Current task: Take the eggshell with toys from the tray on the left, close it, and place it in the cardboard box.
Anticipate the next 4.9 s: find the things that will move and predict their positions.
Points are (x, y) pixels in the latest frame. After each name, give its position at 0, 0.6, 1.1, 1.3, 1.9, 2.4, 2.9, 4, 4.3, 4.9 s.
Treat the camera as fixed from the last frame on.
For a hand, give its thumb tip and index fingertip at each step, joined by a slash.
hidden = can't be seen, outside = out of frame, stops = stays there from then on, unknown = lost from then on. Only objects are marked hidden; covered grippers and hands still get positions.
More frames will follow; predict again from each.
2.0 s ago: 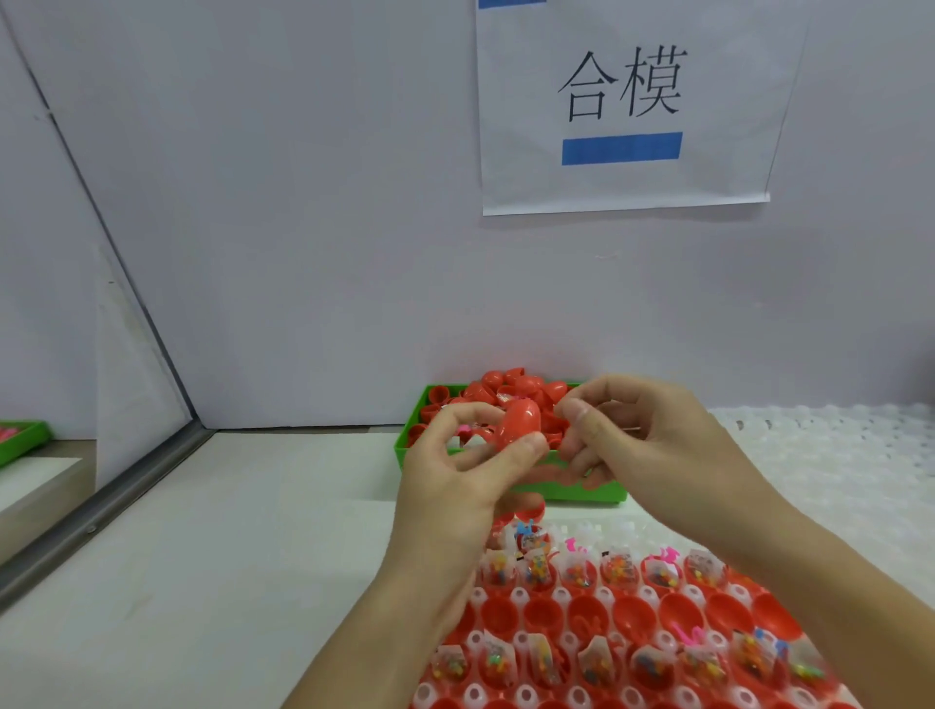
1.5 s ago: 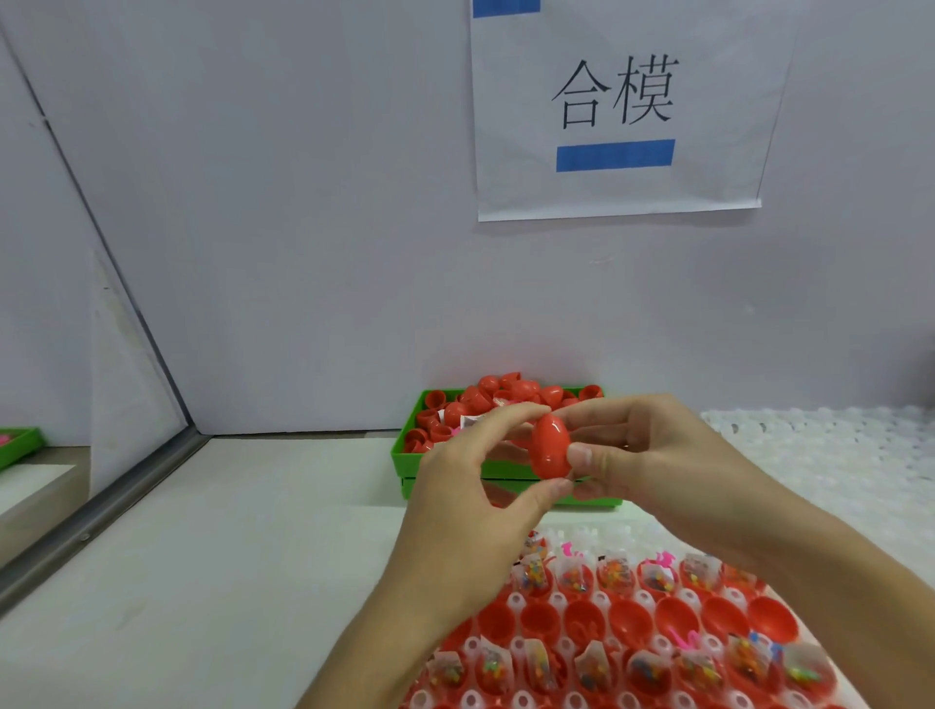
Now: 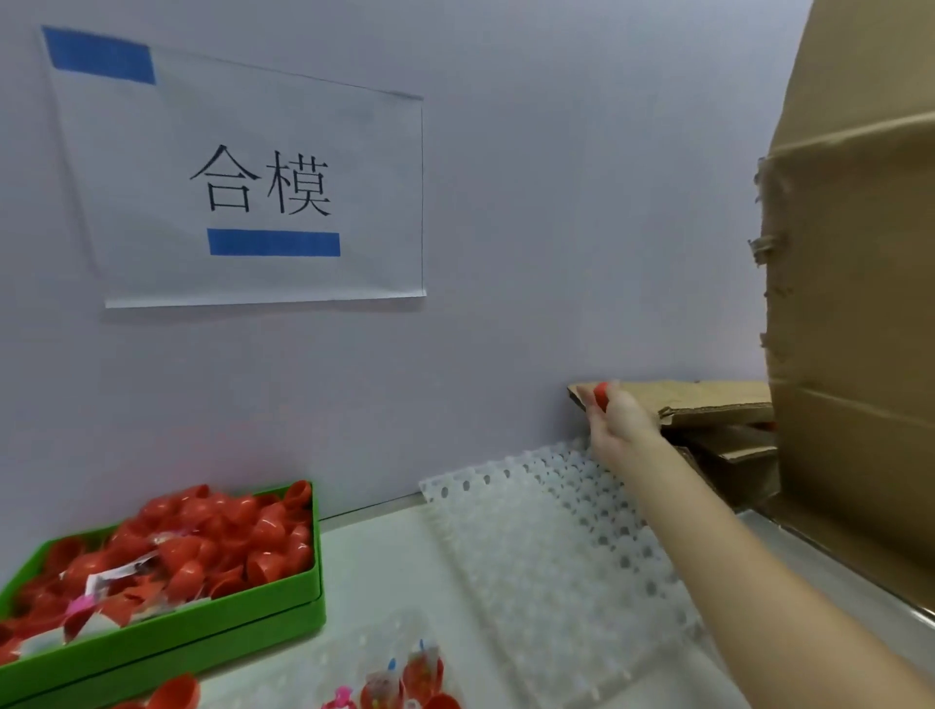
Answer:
red hinged eggshell with toy: (175, 697) (175, 697) (175, 697) (176, 703) (171, 651) (159, 646) (163, 663) (182, 655) (182, 651) (190, 648)

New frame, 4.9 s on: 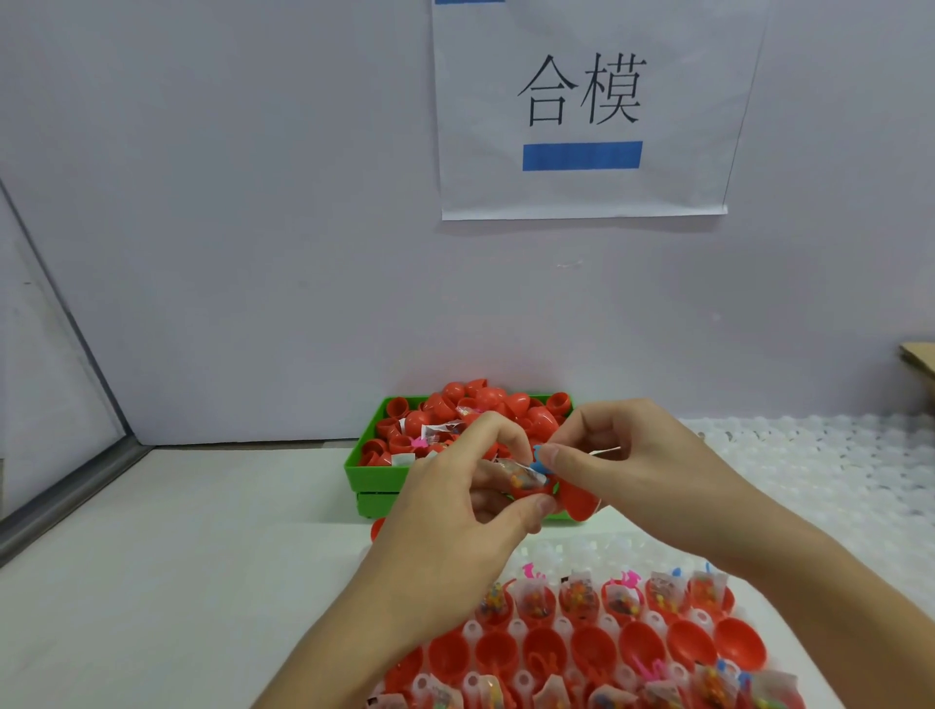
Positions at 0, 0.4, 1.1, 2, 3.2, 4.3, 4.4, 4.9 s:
red hinged eggshell with toy: (554, 487) (547, 483) (539, 478) (549, 476) (553, 480) (530, 444) (528, 439) (535, 437)
left hand: (557, 497)/(541, 469) (549, 492)/(528, 435) (549, 485)/(523, 468) (538, 469)/(519, 458) (523, 464)/(530, 453) (503, 430)/(514, 420) (501, 431)/(507, 419) (528, 457)/(536, 424)
right hand: (534, 447)/(542, 473) (530, 456)/(537, 477) (523, 458)/(524, 451) (530, 450)/(536, 455) (542, 438)/(543, 454) (559, 418)/(518, 416) (548, 460)/(526, 422) (543, 457)/(525, 411)

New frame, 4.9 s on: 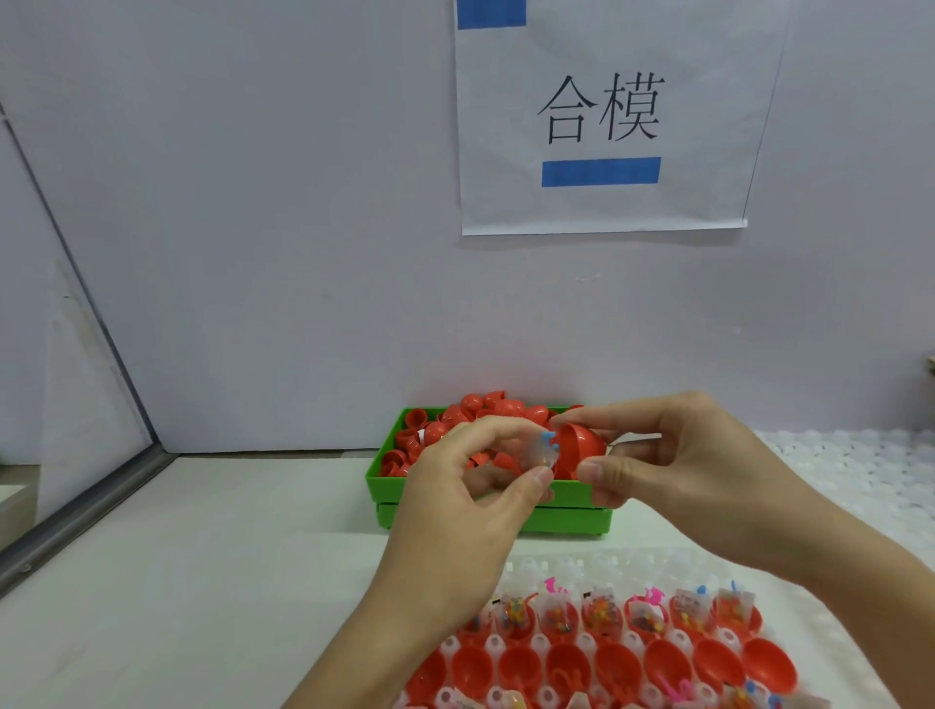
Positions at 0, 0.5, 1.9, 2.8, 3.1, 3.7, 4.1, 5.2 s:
left hand: (552, 471)/(560, 439) (555, 477)/(551, 445) (549, 467)/(565, 442) (565, 478)/(556, 415) (567, 468)/(556, 412) (556, 474)/(544, 415) (557, 479)/(551, 414) (567, 480)/(551, 422)
right hand: (567, 471)/(550, 426) (561, 479)/(556, 443) (560, 455)/(559, 436) (575, 455)/(562, 442) (573, 449)/(557, 430) (567, 472)/(549, 422) (553, 467)/(542, 421) (554, 471)/(545, 437)

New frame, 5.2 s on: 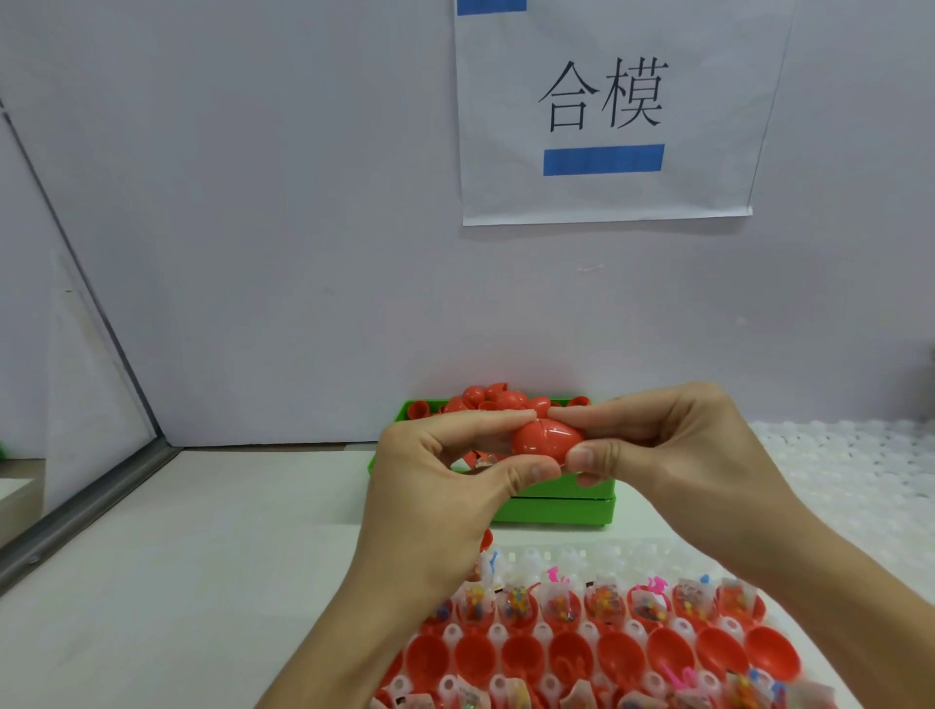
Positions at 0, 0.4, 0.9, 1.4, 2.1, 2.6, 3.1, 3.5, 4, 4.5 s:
left hand: (569, 467)/(554, 410) (569, 474)/(551, 416) (568, 468)/(546, 407) (576, 473)/(553, 410) (549, 454)/(573, 417) (526, 415)/(546, 405) (564, 456)/(554, 405) (544, 467)/(560, 416) (545, 468)/(558, 411) (536, 468)/(556, 412)
right hand: (556, 460)/(547, 425) (558, 465)/(547, 428) (556, 452)/(533, 420) (541, 453)/(524, 407) (546, 483)/(505, 427) (560, 454)/(532, 399) (554, 449)/(542, 411) (558, 450)/(547, 422) (548, 454)/(544, 418) (552, 456)/(544, 428)

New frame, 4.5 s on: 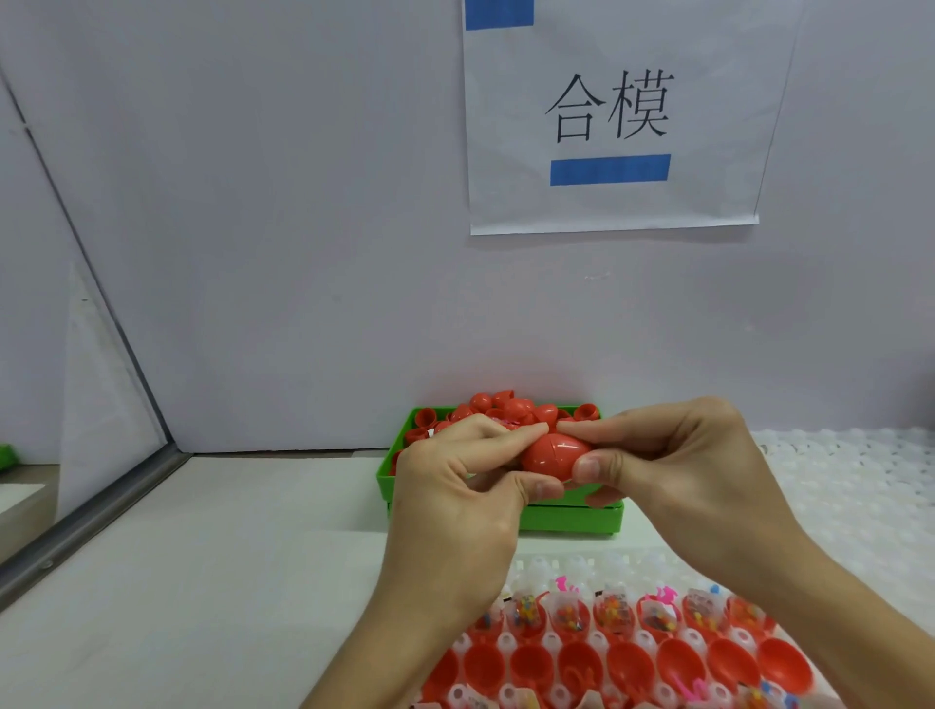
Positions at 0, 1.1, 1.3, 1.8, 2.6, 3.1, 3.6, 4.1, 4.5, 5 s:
red hinged eggshell with toy: (557, 456) (558, 457) (568, 447) (555, 439) (577, 432) (563, 438) (555, 457) (578, 445) (570, 439) (580, 434)
left hand: (544, 477)/(565, 422) (538, 478)/(569, 431) (558, 476)/(575, 416) (548, 437)/(555, 407) (576, 418)/(564, 391) (582, 450)/(581, 401) (568, 460)/(584, 428) (596, 480)/(590, 404) (595, 458)/(582, 422) (598, 473)/(589, 404)
right hand: (561, 465)/(553, 438) (567, 444)/(527, 445) (577, 435)/(528, 443) (554, 455)/(526, 413) (586, 437)/(537, 398) (562, 449)/(528, 411) (565, 467)/(523, 426) (582, 426)/(528, 432) (587, 401)/(531, 448) (604, 398)/(548, 470)

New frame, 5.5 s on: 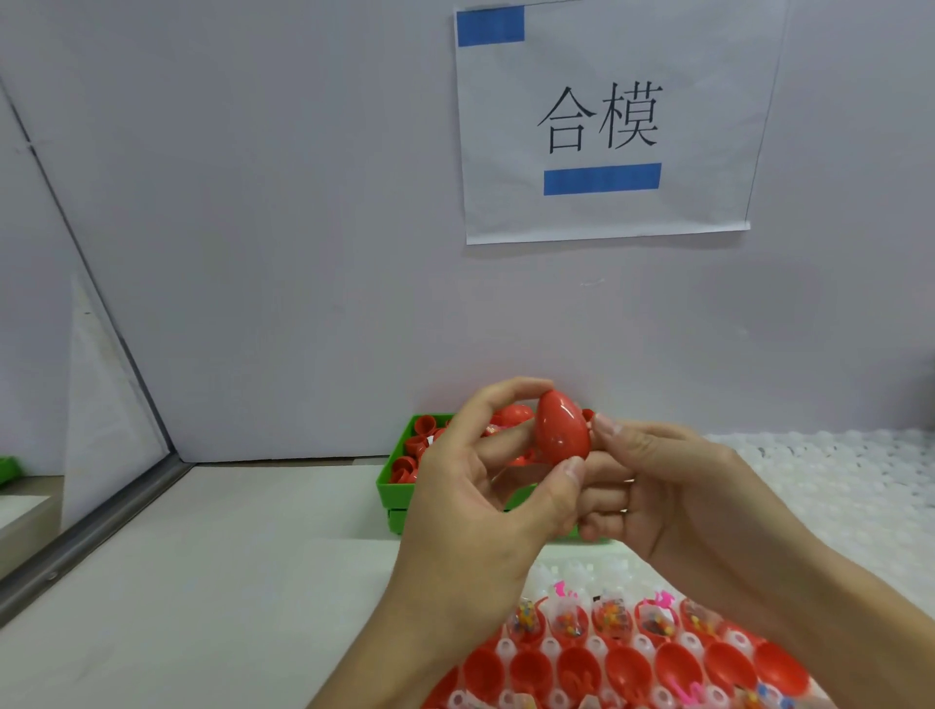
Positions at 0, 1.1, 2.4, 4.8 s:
red hinged eggshell with toy: (562, 428) (545, 402) (552, 417) hidden
left hand: (581, 471)/(572, 400) (535, 408)/(536, 380) (582, 463)/(548, 373) (512, 543)/(533, 518)
right hand: (589, 426)/(566, 466) (554, 450)/(561, 410) (568, 436)/(547, 405) (659, 515)/(632, 523)

